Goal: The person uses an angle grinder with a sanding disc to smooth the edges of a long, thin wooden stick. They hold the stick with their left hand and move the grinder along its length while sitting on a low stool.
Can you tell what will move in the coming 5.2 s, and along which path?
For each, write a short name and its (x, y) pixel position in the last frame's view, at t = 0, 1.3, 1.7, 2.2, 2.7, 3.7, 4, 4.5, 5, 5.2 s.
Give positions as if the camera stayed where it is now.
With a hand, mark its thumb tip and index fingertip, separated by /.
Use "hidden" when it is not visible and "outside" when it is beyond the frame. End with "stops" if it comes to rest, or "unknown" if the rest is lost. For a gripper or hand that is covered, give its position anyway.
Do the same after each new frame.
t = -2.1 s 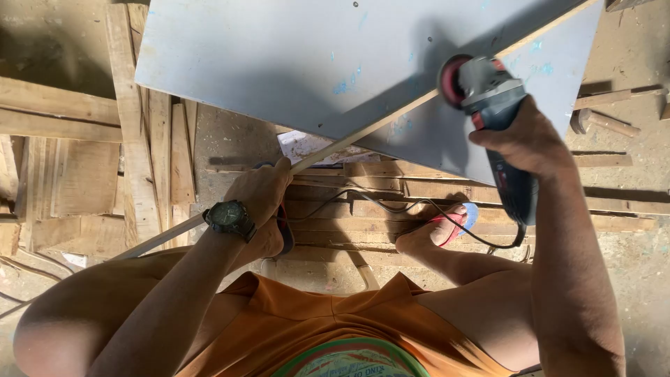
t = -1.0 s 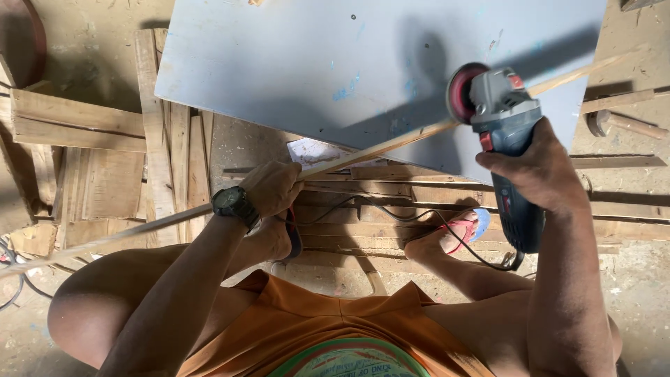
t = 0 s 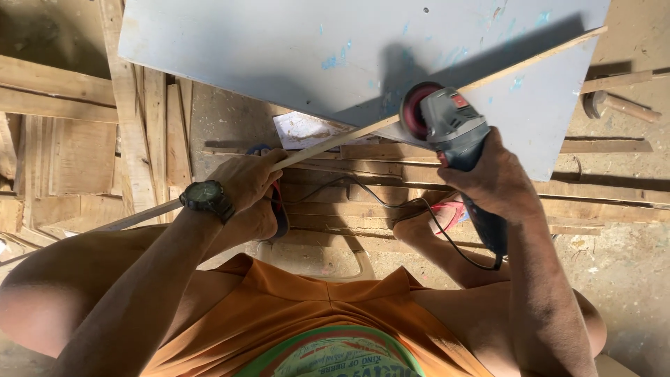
blue and gray angle grinder: (466, 162) (529, 119) (555, 110) (503, 123) (572, 87) (546, 91) (589, 80) (574, 81) (595, 85) (605, 91)
long thin wooden stick: (281, 164) (265, 172) (258, 167) (242, 177) (234, 176) (213, 190) stops
left hand: (280, 169)/(286, 155) (267, 177)/(283, 160) (269, 171)/(279, 158) (257, 174)/(267, 166) (253, 176)/(265, 164) (230, 195)/(241, 174) (227, 200)/(240, 174) (229, 196)/(241, 174) (227, 197)/(238, 178) (228, 196)/(242, 171)
right hand: (438, 176)/(475, 148) (502, 126)/(528, 97) (525, 119)/(543, 85) (481, 136)/(515, 107) (538, 85)/(582, 67) (521, 104)/(558, 71) (560, 81)/(576, 62) (544, 84)/(579, 65) (563, 80)/(576, 68) (571, 88)/(591, 75)

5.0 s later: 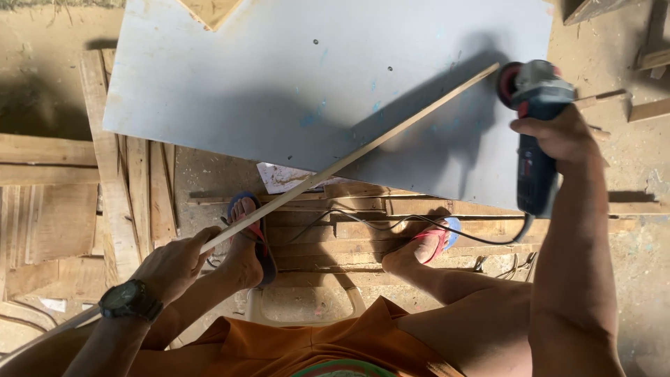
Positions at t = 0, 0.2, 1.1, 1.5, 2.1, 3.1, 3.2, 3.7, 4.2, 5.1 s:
blue and gray angle grinder: (540, 131) (548, 137) (426, 179) (518, 131) (512, 129) (546, 186) (515, 194) (407, 206) (444, 189) (471, 169)
long thin wooden stick: (195, 253) (198, 251) (205, 249) (209, 246) (207, 247) (224, 215) (230, 215) (261, 207) (262, 213) (246, 226)
left hand: (211, 255)/(222, 235) (212, 255)/(225, 228) (215, 247)/(225, 238) (211, 254)/(227, 231) (217, 251)/(229, 232) (245, 219)/(242, 218) (253, 218)/(252, 207) (270, 212)/(272, 196) (267, 212)/(267, 206) (252, 234)/(251, 230)
right hand: (513, 127)/(522, 116) (520, 136)/(535, 123) (406, 201)/(434, 167) (490, 138)/(499, 119) (486, 136)/(520, 113) (523, 183)/(538, 157) (490, 196)/(507, 166) (384, 222)/(415, 191) (415, 198)/(450, 170) (449, 183)/(475, 148)

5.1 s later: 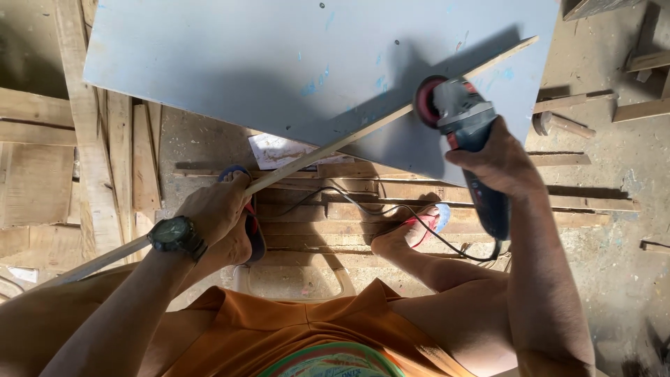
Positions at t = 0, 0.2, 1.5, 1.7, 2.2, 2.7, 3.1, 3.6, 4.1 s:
blue and gray angle grinder: (473, 147) (495, 136) (552, 97) (553, 93) (557, 93) (538, 120) (486, 185) (489, 181) (476, 189)
long thin wooden stick: (239, 196) (232, 200) (232, 201) (229, 202) (226, 201) (215, 196) (241, 183) (298, 165) (315, 160)
left hand: (245, 204)/(244, 199) (244, 207)/(241, 192) (235, 209)/(236, 195) (236, 207)/(235, 196) (234, 207)/(233, 198) (242, 192)/(240, 173) (278, 169)/(276, 145) (270, 192)/(265, 166) (232, 210)/(222, 190)
right hand: (451, 159)/(478, 126) (472, 140)/(502, 115) (523, 93)/(536, 85) (522, 89)/(535, 80) (530, 85)/(541, 83) (512, 113)/(525, 101) (461, 186)/(472, 161) (463, 182)/(480, 155) (448, 192)/(465, 160)

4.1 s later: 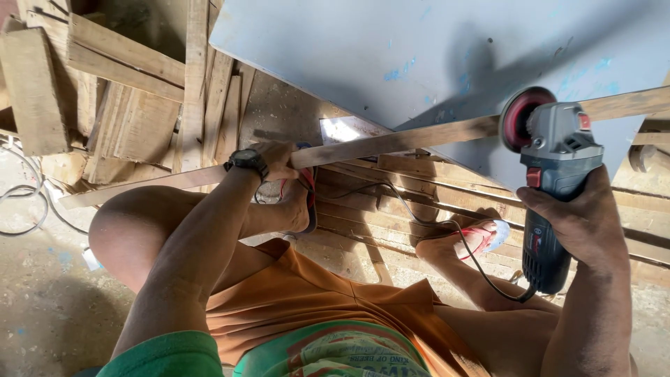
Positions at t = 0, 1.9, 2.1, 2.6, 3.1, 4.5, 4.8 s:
blue and gray angle grinder: (555, 191) (665, 224) outside outside outside (569, 199) (474, 183)
long thin wooden stick: (382, 146) hidden hidden (482, 136) (440, 143) (346, 113) (361, 132)
right hand: (521, 190)/(547, 160) (651, 222)/(667, 198) outside outside outside (534, 198)/(568, 165) (446, 195)/(487, 171)

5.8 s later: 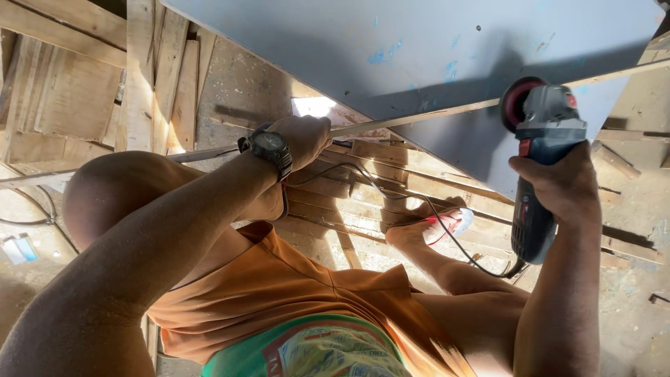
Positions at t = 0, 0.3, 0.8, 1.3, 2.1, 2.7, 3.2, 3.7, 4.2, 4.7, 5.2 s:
blue and gray angle grinder: (542, 165) (475, 178) (525, 160) (495, 167) (549, 155) (488, 162) (462, 161) (474, 158) (436, 165) (545, 138) (487, 146)
long thin wooden stick: (345, 131) (346, 129) (345, 130) (345, 129) (343, 125) (343, 126) (343, 117) (346, 115) (341, 117) (333, 122) (323, 123)
left hand: (330, 140)/(319, 140) (330, 141)/(320, 141) (327, 135)/(319, 136) (327, 139)/(318, 137) (328, 138)/(317, 136) (326, 133)/(315, 136) (315, 134)/(320, 133) (316, 133)/(320, 131) (311, 133)/(316, 136) (308, 137)/(306, 138) (297, 138)/(294, 145)
right hand: (512, 164)/(544, 139) (451, 179)/(488, 159) (496, 161)/(525, 138) (467, 175)/(507, 148) (520, 156)/(548, 137) (460, 165)/(498, 140) (433, 172)/(474, 143) (444, 168)/(485, 139) (408, 180)/(447, 149) (514, 136)/(539, 119) (462, 152)/(499, 130)

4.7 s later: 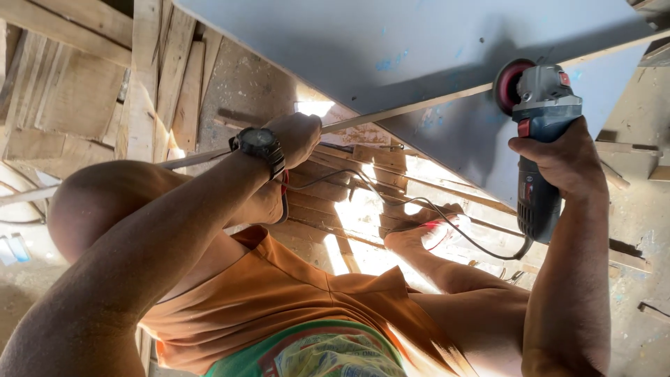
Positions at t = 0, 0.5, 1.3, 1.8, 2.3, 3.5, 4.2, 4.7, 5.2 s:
blue and gray angle grinder: (542, 147) (487, 153) (606, 164) (507, 185) (462, 184) (477, 164) (568, 143) (492, 158) (567, 145)
long thin wooden stick: (335, 127) (326, 127) (348, 108) (346, 115) (339, 130) (328, 134) (315, 139) stops
left hand: (310, 140)/(308, 142) (299, 141)/(296, 148) (323, 130)/(322, 108) (324, 136)/(328, 123) (319, 141)/(323, 132) (310, 147)/(313, 140) (303, 151)/(310, 140) (299, 148)/(302, 143) (298, 147)/(301, 142)
right hand: (512, 144)/(536, 129) (463, 158)/(498, 138) (574, 158)/(605, 134) (477, 192)/(514, 174) (444, 194)/(473, 170) (457, 175)/(489, 152) (536, 140)/(555, 127) (465, 170)/(504, 147) (536, 137)/(575, 123)

